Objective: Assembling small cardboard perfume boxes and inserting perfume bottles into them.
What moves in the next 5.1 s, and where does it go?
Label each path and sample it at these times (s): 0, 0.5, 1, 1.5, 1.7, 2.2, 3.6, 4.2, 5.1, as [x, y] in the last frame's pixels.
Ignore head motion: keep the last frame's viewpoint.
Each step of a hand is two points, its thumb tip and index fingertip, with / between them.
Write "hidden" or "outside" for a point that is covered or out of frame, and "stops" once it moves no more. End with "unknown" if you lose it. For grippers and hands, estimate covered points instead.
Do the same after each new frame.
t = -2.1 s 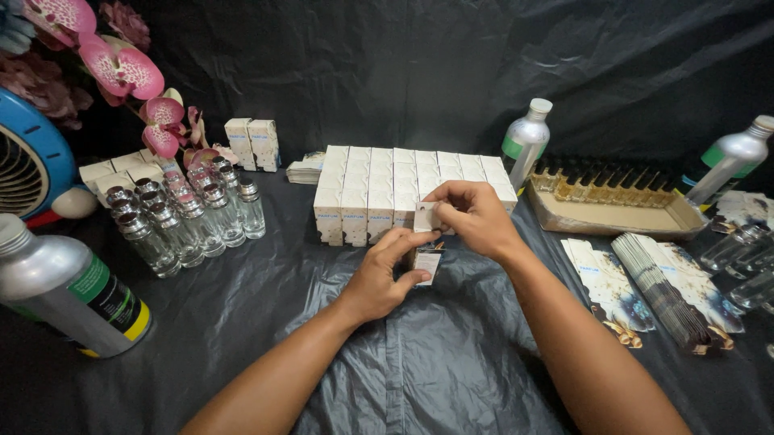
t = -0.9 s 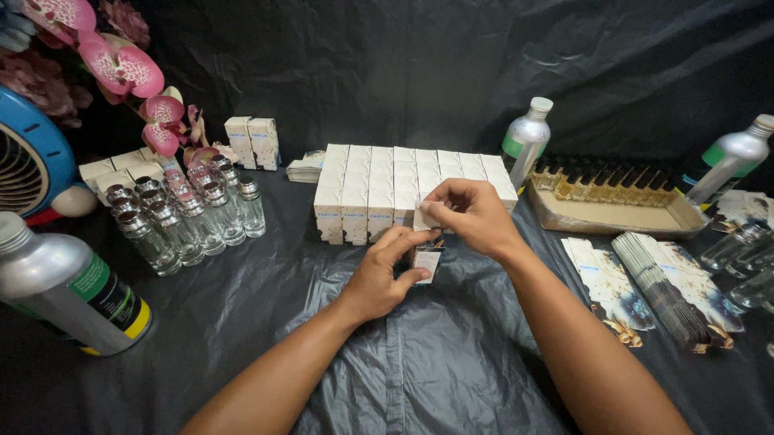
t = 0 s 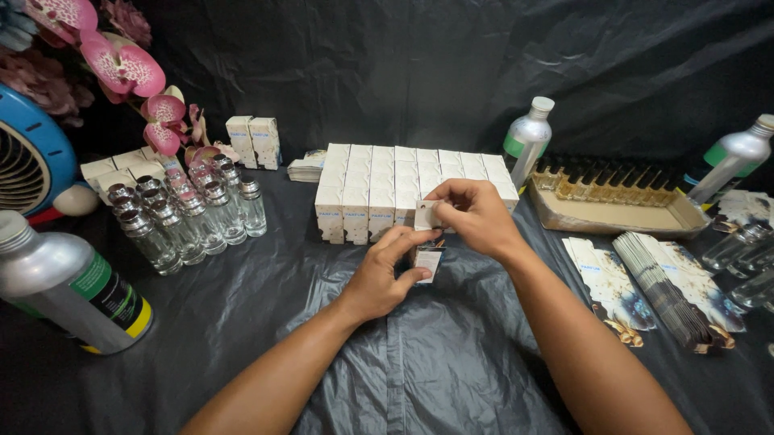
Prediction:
small printed perfume box: [426, 251] [427, 251] [425, 255] [423, 255] [424, 254] [439, 263] [449, 221] [464, 219] [449, 220]
small printed perfume box: [606, 286] [606, 286] [606, 286] [606, 286] [606, 286] [606, 286] [606, 286] [606, 286] [623, 278]
left hand: [434, 271]/[439, 232] [434, 270]/[439, 232] [431, 272]/[420, 230] [430, 272]/[411, 232] [430, 272]/[412, 233] [444, 286]/[427, 246] [446, 222]/[444, 204] [461, 219]/[457, 202] [583, 288]/[586, 280]
right hand: [432, 205]/[425, 203] [433, 205]/[426, 201] [431, 236]/[427, 222] [427, 250]/[429, 240] [433, 260]/[427, 246] [459, 275]/[448, 244] [458, 237]/[458, 203] [462, 236]/[465, 195] [595, 282]/[629, 268]

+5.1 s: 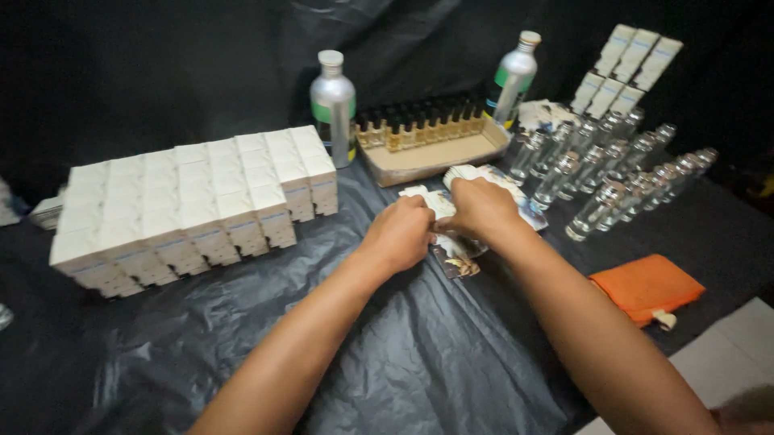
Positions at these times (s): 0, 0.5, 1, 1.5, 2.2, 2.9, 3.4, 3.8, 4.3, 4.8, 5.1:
small printed perfume box: [445, 224] [447, 221] [436, 196] [252, 192] [92, 230] [91, 239] [97, 237] [111, 242] [75, 240] [141, 279] [120, 233]
left hand: [428, 237]/[429, 228] [434, 237]/[434, 221] [451, 183]/[416, 172] [322, 200]/[294, 141] [203, 180]/[202, 171] [193, 188]/[193, 169] [202, 187]/[199, 167] [214, 191]/[215, 175] [173, 179]/[57, 156] [237, 247]/[228, 221] [216, 216]/[186, 199]
right hand: [436, 228]/[460, 204] [445, 229]/[460, 197] [431, 165]/[428, 136] [308, 168]/[304, 138] [230, 214]/[239, 196] [232, 243]/[239, 223] [230, 224]/[241, 212] [224, 185]/[242, 189] [239, 209]/[240, 192] [236, 193]/[220, 187] [243, 181]/[256, 161]

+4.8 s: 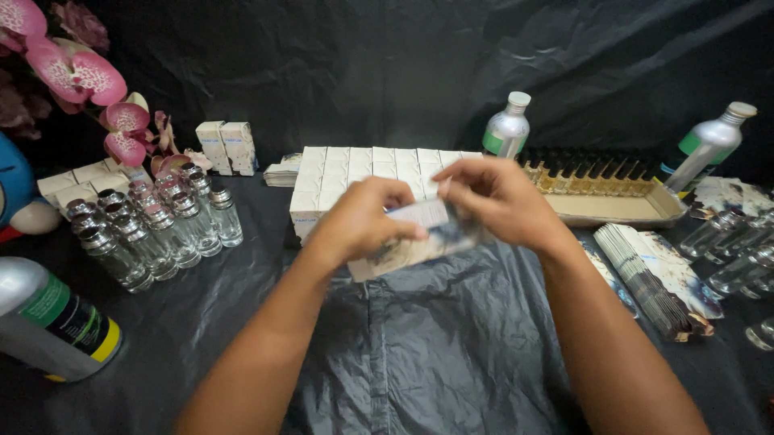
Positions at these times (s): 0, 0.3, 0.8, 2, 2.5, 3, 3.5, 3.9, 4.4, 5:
small printed perfume box: [417, 233] [420, 198] [409, 195] [406, 195] [414, 205] [404, 196] [416, 203] [427, 222] [429, 233] [430, 236]
left hand: [425, 234]/[420, 212] [421, 205]/[401, 186] [418, 171]/[412, 180] [413, 172]/[409, 184] [426, 183]/[418, 192] [417, 173]/[408, 187] [428, 211]/[415, 181] [436, 245]/[423, 201] [441, 260]/[430, 211] [443, 259]/[430, 216]
right hand: [442, 191]/[430, 183] [448, 183]/[460, 169] [422, 224]/[431, 201] [422, 225]/[428, 185] [433, 188]/[444, 158] [429, 199]/[429, 193] [437, 185]/[434, 182] [451, 133]/[438, 158] [426, 175]/[425, 175] [426, 181]/[423, 178]

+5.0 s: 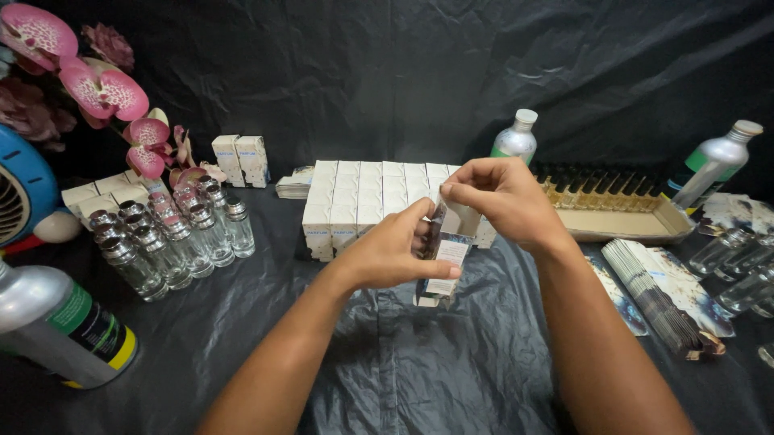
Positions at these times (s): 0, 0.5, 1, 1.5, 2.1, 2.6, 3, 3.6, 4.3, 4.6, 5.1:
small printed perfume box: [445, 248] [443, 247] [441, 247] [441, 248] [440, 248] [441, 248] [440, 247] [441, 247] [440, 223] [443, 225] [443, 231]
left hand: [459, 271]/[446, 228] [458, 271]/[445, 225] [457, 271]/[442, 226] [454, 270]/[441, 227] [455, 270]/[442, 227] [456, 271]/[442, 227] [455, 272]/[443, 228] [454, 270]/[442, 228] [450, 245]/[421, 176] [452, 248]/[430, 180] [456, 248]/[452, 201]
right hand: [442, 194]/[439, 192] [436, 196]/[436, 193] [434, 199]/[434, 195] [437, 197]/[432, 191] [434, 199]/[431, 194] [440, 196]/[433, 190] [451, 194]/[437, 189] [449, 204]/[437, 191] [467, 176]/[456, 159] [456, 186]/[451, 167] [466, 170]/[449, 160]

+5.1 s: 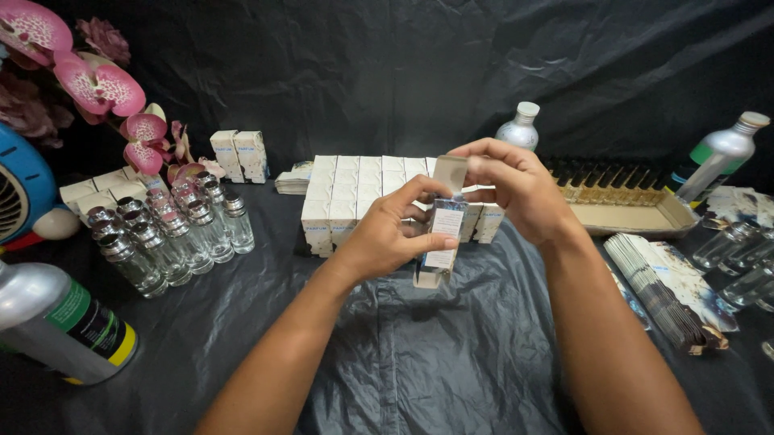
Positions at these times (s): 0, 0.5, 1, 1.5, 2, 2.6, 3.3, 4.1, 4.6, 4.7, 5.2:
small printed perfume box: [443, 226] [437, 233] [436, 234] [429, 211] [463, 217] [549, 227] [545, 228] [505, 245] [439, 262] [433, 263] [424, 270]
small amber perfume bottle with black cap: hidden hidden hidden hidden hidden hidden [564, 190] [577, 139] [455, 241] [443, 249] hidden
left hand: [455, 243]/[452, 195] [447, 241]/[417, 185] [449, 241]/[431, 185] [434, 201]/[403, 170] [448, 261]/[447, 223] [552, 264]/[530, 235] [554, 256]/[534, 223] [510, 280]/[493, 247] [449, 295]/[426, 262] [444, 295]/[422, 262] [437, 297]/[417, 262]
right hand: [465, 163]/[449, 153] [447, 194]/[443, 184] [446, 193]/[445, 186] [444, 239]/[435, 175] [476, 221]/[475, 136] [590, 176]/[575, 169] [578, 191]/[561, 173] [596, 125]/[593, 116] [461, 230]/[452, 218] [445, 243]/[436, 235] [429, 261]/[425, 255]

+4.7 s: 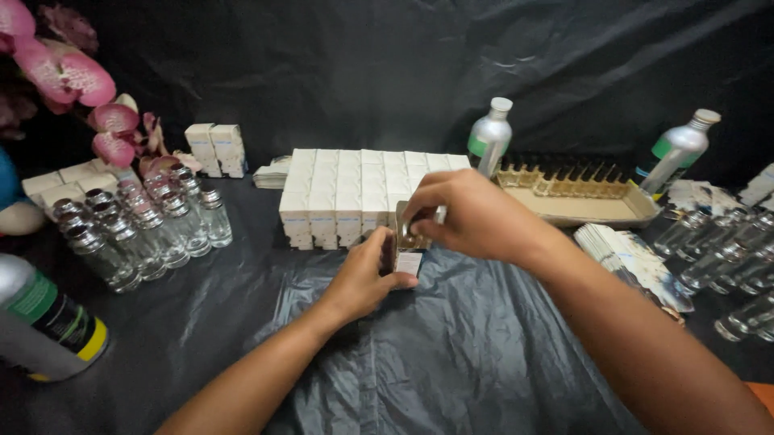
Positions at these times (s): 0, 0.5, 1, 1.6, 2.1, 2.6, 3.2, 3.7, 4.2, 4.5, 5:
left hand: [418, 282]/[396, 251] [412, 284]/[392, 251] [410, 281]/[380, 224] [405, 276]/[397, 232] [408, 276]/[413, 237] [410, 278]/[415, 238] [406, 273]/[411, 237] stops
right hand: [415, 228]/[407, 221] [402, 249]/[399, 243] [426, 196]/[415, 202] [404, 240]/[419, 204] [401, 197]/[395, 209] [392, 211]/[393, 210] [392, 211]/[393, 208] [391, 211]/[392, 209] [392, 211]/[393, 209] [401, 209]/[394, 208] [403, 211]/[393, 207]

